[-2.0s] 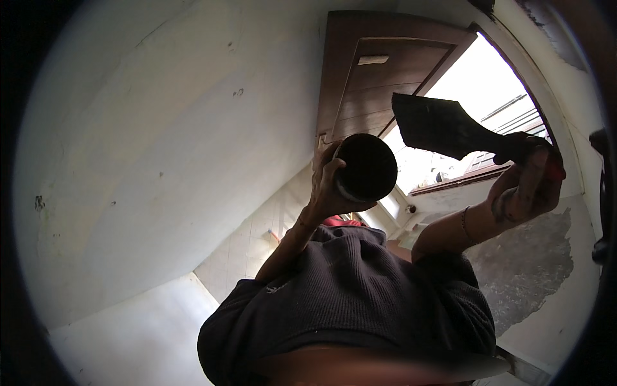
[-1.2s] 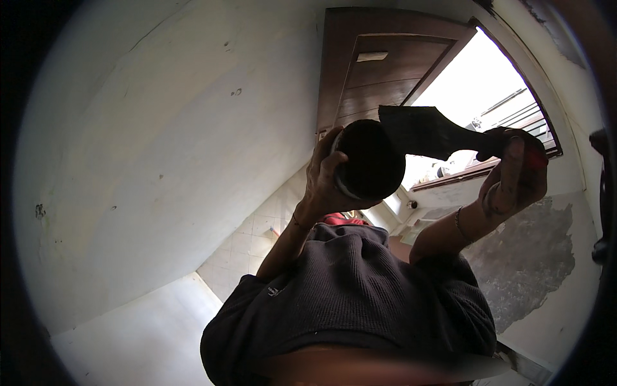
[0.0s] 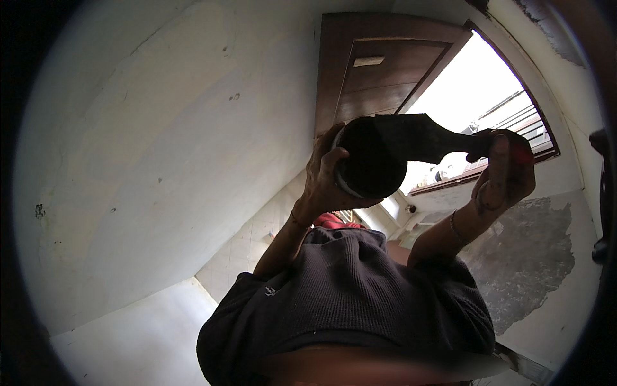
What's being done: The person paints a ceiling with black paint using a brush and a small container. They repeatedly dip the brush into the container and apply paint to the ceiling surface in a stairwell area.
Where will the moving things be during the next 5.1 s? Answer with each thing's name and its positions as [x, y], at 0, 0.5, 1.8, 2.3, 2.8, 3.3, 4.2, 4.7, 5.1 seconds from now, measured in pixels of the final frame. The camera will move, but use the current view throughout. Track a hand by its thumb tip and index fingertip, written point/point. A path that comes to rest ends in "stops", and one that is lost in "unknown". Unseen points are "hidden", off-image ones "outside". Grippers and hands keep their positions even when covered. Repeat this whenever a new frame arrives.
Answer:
small round paint container: [370, 159] [382, 158] [390, 161] [403, 158] [395, 153] [402, 157] [391, 154] stops
wide paintbrush with red-tipped handle: [443, 141] [432, 150] [432, 166] [462, 160] [435, 168] [440, 169] hidden hidden hidden
left hand: [378, 194]/[350, 149] [385, 192]/[363, 145] [390, 196]/[379, 146] [399, 195]/[391, 141] [397, 188]/[386, 137] [398, 193]/[391, 142] [384, 191]/[377, 132] [388, 189]/[382, 137] [387, 190]/[380, 136]
right hand: [498, 138]/[495, 131] [469, 144]/[470, 145] [474, 163]/[473, 164] [506, 170]/[503, 167] [465, 166]/[468, 169] [459, 185]/[463, 180] unknown

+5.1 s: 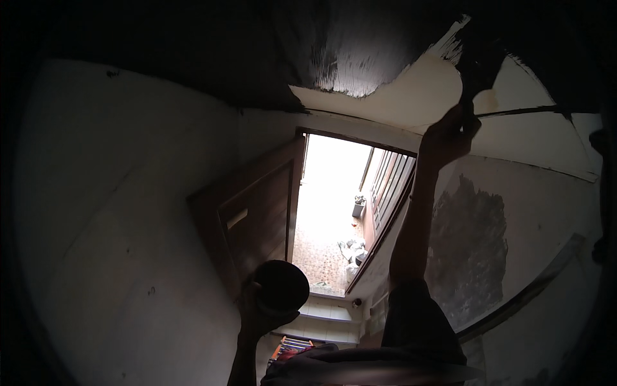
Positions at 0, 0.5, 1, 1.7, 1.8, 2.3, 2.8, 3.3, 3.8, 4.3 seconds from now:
small round paint container: [281, 288] [279, 290] [283, 293] [278, 299] [275, 299] [271, 299] [265, 294] stops
wide paintbrush with red-tipped handle: [471, 88] [457, 104] [408, 128] [443, 79] [454, 71] [466, 90] [413, 112] [465, 92] [400, 114] [417, 113]
left hand: [293, 312]/[262, 281] [291, 312]/[260, 282] [293, 316]/[264, 284] [291, 321]/[257, 289] [292, 324]/[255, 292] [286, 321]/[250, 287] [282, 319]/[244, 285] stops
right hand: [455, 108]/[463, 106] [441, 120]/[445, 119] [421, 143]/[414, 149] [473, 99]/[462, 86] [474, 101]/[466, 80] [447, 114]/[454, 113] [414, 119]/[415, 124] [452, 118]/[450, 113] [401, 118]/[400, 122] [418, 125]/[417, 129]

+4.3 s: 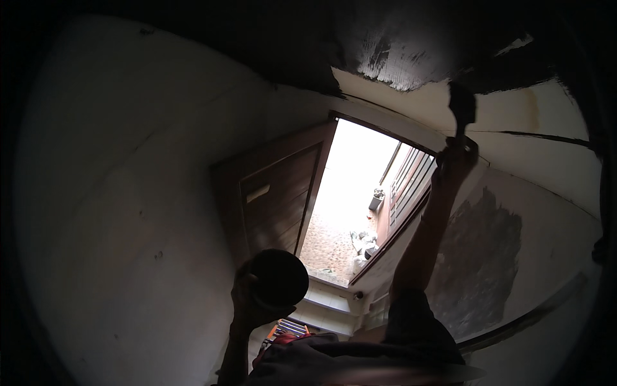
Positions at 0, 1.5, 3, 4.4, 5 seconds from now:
wide paintbrush with red-tipped handle: [463, 118] [496, 106] [458, 113] [470, 96] [442, 111]
right hand: [462, 129]/[459, 133] [482, 122]/[483, 123] [455, 123]/[447, 123] [477, 110]/[470, 104] [440, 119]/[428, 127]

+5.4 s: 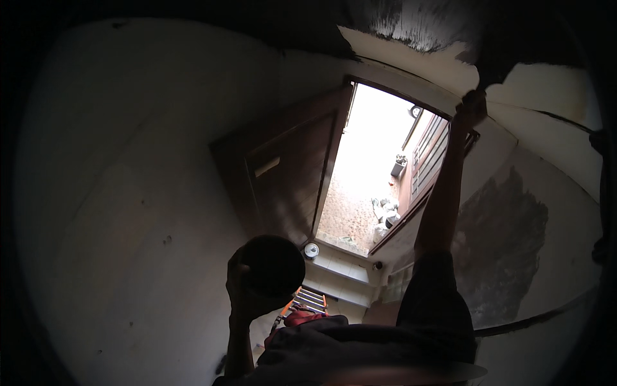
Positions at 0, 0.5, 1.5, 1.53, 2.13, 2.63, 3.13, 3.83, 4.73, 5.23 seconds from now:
small round paint container: [273, 267] [270, 272] hidden hidden [263, 269] [259, 268] [260, 263] [259, 263] [261, 262] [267, 263]
wide paintbrush with red-tipped handle: [488, 78] [457, 91] [433, 81] [434, 81] [456, 81] [478, 68] [424, 90] [439, 60] [457, 82] [453, 76]
right hand: [479, 94]/[465, 102] [454, 91]/[448, 96] [433, 85]/[420, 97] [432, 86]/[420, 98] [450, 84]/[443, 87] [474, 84]/[457, 93] [425, 91]/[415, 101] [436, 62]/[431, 68] [455, 80]/[447, 89] [456, 80]/[447, 93]

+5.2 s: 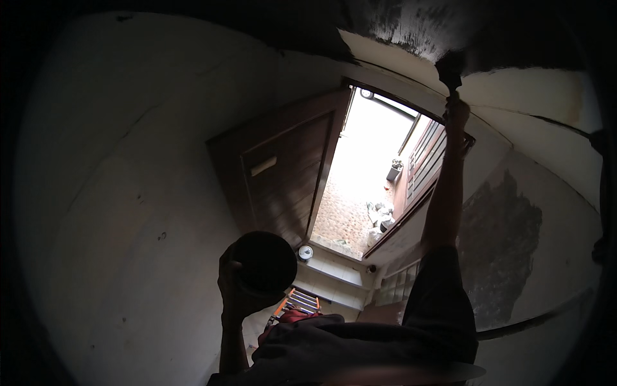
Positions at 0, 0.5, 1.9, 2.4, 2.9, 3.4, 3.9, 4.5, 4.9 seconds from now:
small round paint container: [264, 264] [260, 262] [258, 271] [258, 291] [261, 280] [257, 291] [255, 291] [261, 271] [298, 267]
wide paintbrush with red-tipped handle: [452, 84] [460, 81] [515, 70] [542, 185] [294, 270] [277, 296] [267, 297] [268, 275] [308, 272]
left hand: [283, 293]/[243, 261] [277, 291]/[239, 260] [275, 297]/[237, 261] [269, 307]/[227, 282] [274, 300]/[247, 264] [278, 308]/[238, 296] [271, 309]/[233, 299] [284, 291]/[249, 270] [304, 283]/[284, 250]
right hand: [455, 88]/[445, 100] [462, 88]/[449, 95] [512, 91]/[501, 93] [508, 209]/[487, 211] [320, 276]/[327, 275] [285, 296]/[288, 286] [264, 300]/[258, 287] [269, 278]/[268, 273] [310, 277]/[305, 269]

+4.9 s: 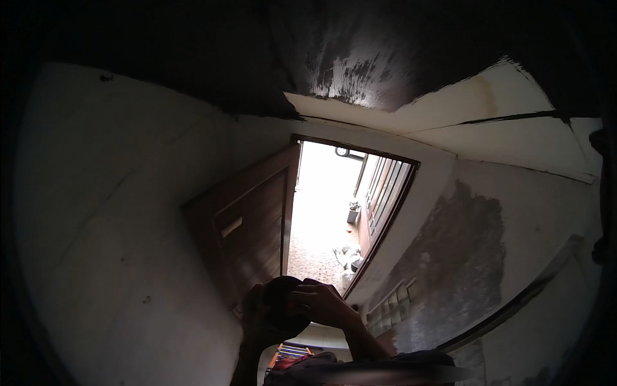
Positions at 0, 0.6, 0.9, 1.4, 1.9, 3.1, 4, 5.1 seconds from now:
small round paint container: [282, 304] [298, 305] [295, 300] [286, 307] [286, 312] [281, 318] [283, 321] [268, 324]
wide paintbrush with red-tipped handle: [292, 304] [306, 306] [317, 293] [321, 283] [329, 271] [325, 278] [328, 270] [289, 286]
left hand: [291, 318]/[267, 291] [297, 313]/[280, 290] [300, 318]/[275, 289] [306, 327]/[269, 304] [303, 330]/[263, 305] [304, 335]/[262, 318] [304, 339]/[264, 321] [293, 336]/[244, 319]
right hand: [295, 308]/[289, 301] [305, 309]/[306, 302] [319, 297]/[318, 292] [353, 266]/[358, 258] [367, 254]/[379, 247] [369, 263]/[370, 255] [365, 260]/[381, 243] [314, 261]/[315, 258]

